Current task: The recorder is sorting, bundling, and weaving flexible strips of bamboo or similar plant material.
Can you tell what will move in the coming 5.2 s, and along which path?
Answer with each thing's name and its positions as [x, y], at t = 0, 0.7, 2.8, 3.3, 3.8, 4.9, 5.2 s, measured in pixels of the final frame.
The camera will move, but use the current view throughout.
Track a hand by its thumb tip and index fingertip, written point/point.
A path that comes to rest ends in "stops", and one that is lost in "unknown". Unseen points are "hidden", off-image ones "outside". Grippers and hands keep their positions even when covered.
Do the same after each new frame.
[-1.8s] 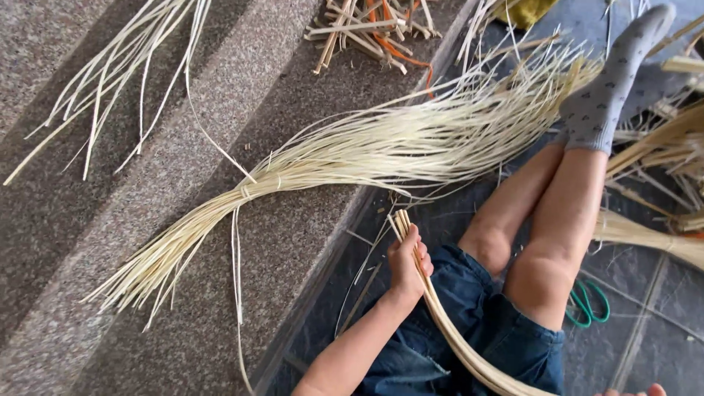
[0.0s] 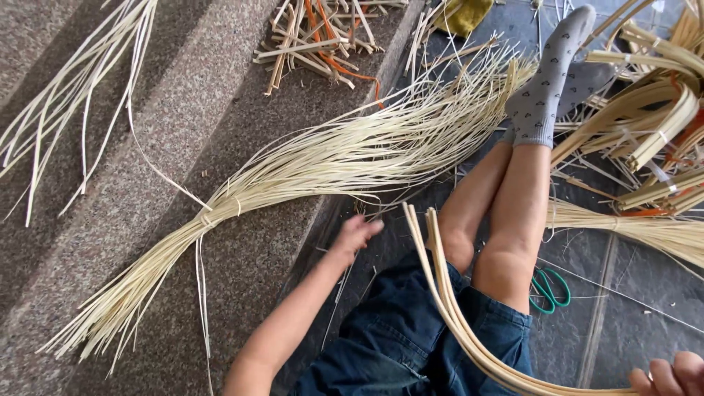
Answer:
bundle of curved bamboo strips: hidden [450, 344] [383, 302] [383, 302] [376, 280] [375, 274] [375, 274]
curved bamboo handle strip pair: hidden hidden hidden hidden hidden [382, 243] [400, 263]
long thin binding strip: [343, 280] [306, 276] hidden hidden hidden hidden hidden
left hand: [377, 224]/[367, 214] [307, 214]/[316, 211] [376, 223]/[400, 219] [383, 269]/[383, 250] [487, 291]/[494, 274] [410, 351]/[423, 340] [443, 343]/[453, 329]

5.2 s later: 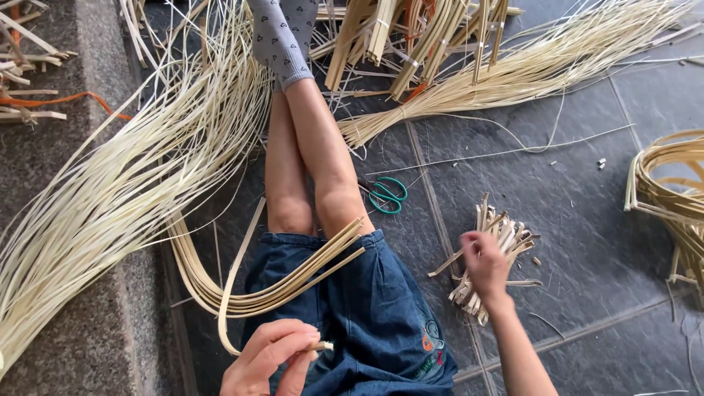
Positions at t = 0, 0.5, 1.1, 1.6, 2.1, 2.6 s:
curved bamboo handle strip pair: [223, 314] [207, 329] [203, 335] [179, 343] [189, 343] [188, 343]
short flat bamboo stick: [449, 262] [474, 245] [351, 274] [290, 256] [270, 279] [270, 286]
left hand: [315, 350]/[310, 336] [313, 376]/[308, 364] [303, 335]/[303, 322] [304, 336]/[301, 318] [308, 340]/[298, 329] [308, 343]/[299, 336]
right hand: [466, 241]/[470, 237] [523, 201]/[525, 202] [402, 242]/[391, 252] [355, 286]/[342, 283] [318, 336]/[316, 314] [318, 338]/[311, 319]

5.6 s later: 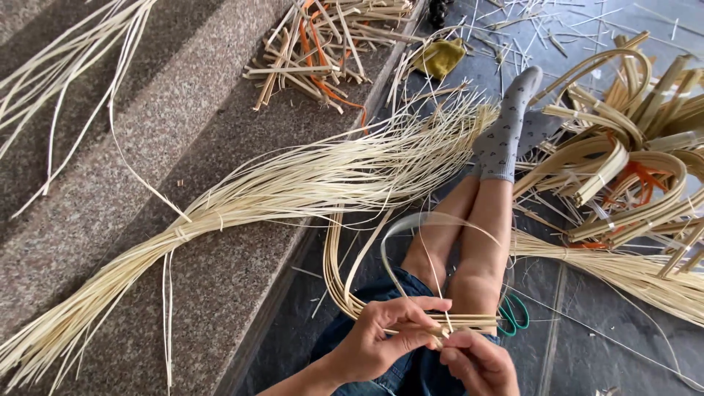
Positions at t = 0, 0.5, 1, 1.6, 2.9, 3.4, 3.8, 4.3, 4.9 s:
curved bamboo handle strip pair: [348, 284] [343, 260] [338, 271] [360, 279] [374, 278] [375, 279] [373, 279] [377, 280] [379, 279]
long thin binding strip: [412, 220] hidden hidden [519, 388] [471, 342] [468, 341] [468, 340] [473, 341] [474, 341]
left hand: [427, 334]/[433, 329] [391, 281]/[399, 275] [443, 345]/[452, 338] [456, 351]/[466, 342] [452, 340]/[463, 322] [454, 343]/[465, 327] [453, 342]/[465, 323] [459, 343]/[470, 329] [461, 345]/[471, 330]

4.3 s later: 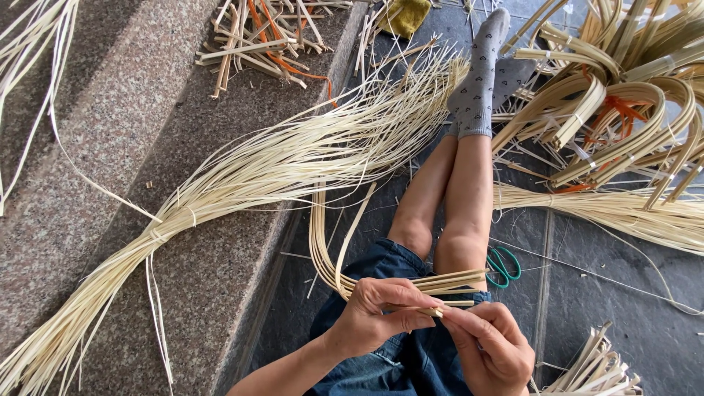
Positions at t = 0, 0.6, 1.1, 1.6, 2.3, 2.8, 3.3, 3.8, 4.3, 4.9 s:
curved bamboo handle strip pair: [339, 270] [341, 269] [320, 255] [321, 255] [316, 253] [321, 256] [327, 248] [328, 248] [324, 247] [315, 243]
long thin binding strip: [442, 315] [443, 314] [450, 313] [445, 312] [435, 300] [507, 346] [451, 329] [522, 383] [487, 395] [459, 312]
left hand: [427, 320]/[436, 305] [429, 322]/[437, 307] [439, 309]/[446, 298] [438, 332]/[445, 322] [426, 316]/[427, 315] [434, 306]/[439, 301] [447, 313]/[453, 308] [450, 334]/[453, 332] [452, 318]/[456, 308] [449, 316]/[450, 315]
right hand: [448, 322]/[450, 307] [448, 325]/[451, 309] [457, 335]/[460, 318] [450, 303]/[450, 298] [434, 294]/[449, 283] [432, 330]/[445, 347] [435, 348]/[437, 344] [467, 305]/[458, 323] [460, 335]/[452, 345] [467, 299]/[455, 304]

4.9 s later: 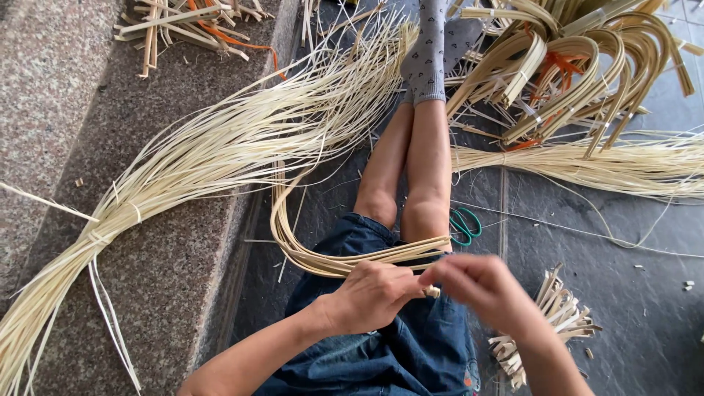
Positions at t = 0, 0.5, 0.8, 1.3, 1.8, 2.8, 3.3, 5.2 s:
curved bamboo handle strip pair: [277, 233] [281, 233] [279, 238] [288, 240] [271, 236] [232, 278] [198, 284] [433, 157]
long thin binding strip: [431, 288] [435, 370] [419, 311] [430, 291] [429, 293] [372, 301] [340, 306] [469, 275]
left hand: [421, 294]/[422, 292] [425, 309]/[428, 293] [428, 296]/[426, 294] [423, 280]/[433, 268] [419, 298]/[423, 292] [358, 344]/[355, 322] [304, 360]/[299, 336] [345, 244]/[347, 230]
right hand: [438, 275]/[427, 280] [424, 303]/[420, 313] [421, 321]/[410, 330] [427, 310]/[417, 297] [434, 304]/[424, 302] [303, 304]/[291, 287] [368, 297]/[361, 274] [581, 270]/[591, 254]

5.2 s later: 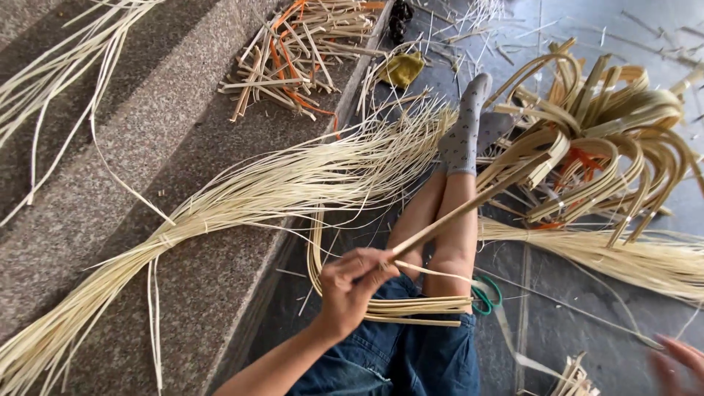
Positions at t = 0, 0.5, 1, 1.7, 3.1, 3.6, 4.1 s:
curved bamboo handle strip pair: [468, 207] [467, 226] [420, 249] [400, 240] [406, 248] [398, 237] [424, 246]
long thin binding strip: [495, 308] [531, 357] [597, 336] [474, 265] [585, 315] [614, 373] [563, 327]
left hand: [389, 270]/[391, 258] [400, 309]/[403, 291] [419, 331]/[422, 315] [408, 313]/[409, 297] [418, 315]/[421, 302] [415, 315]/[420, 297] [409, 303]/[406, 289]
right hand: [607, 339]/[616, 323] [430, 314]/[425, 305] [433, 321]/[431, 300] [528, 267]/[527, 246] [432, 285]/[434, 278] [429, 285]/[436, 274] [445, 314]/[444, 283]

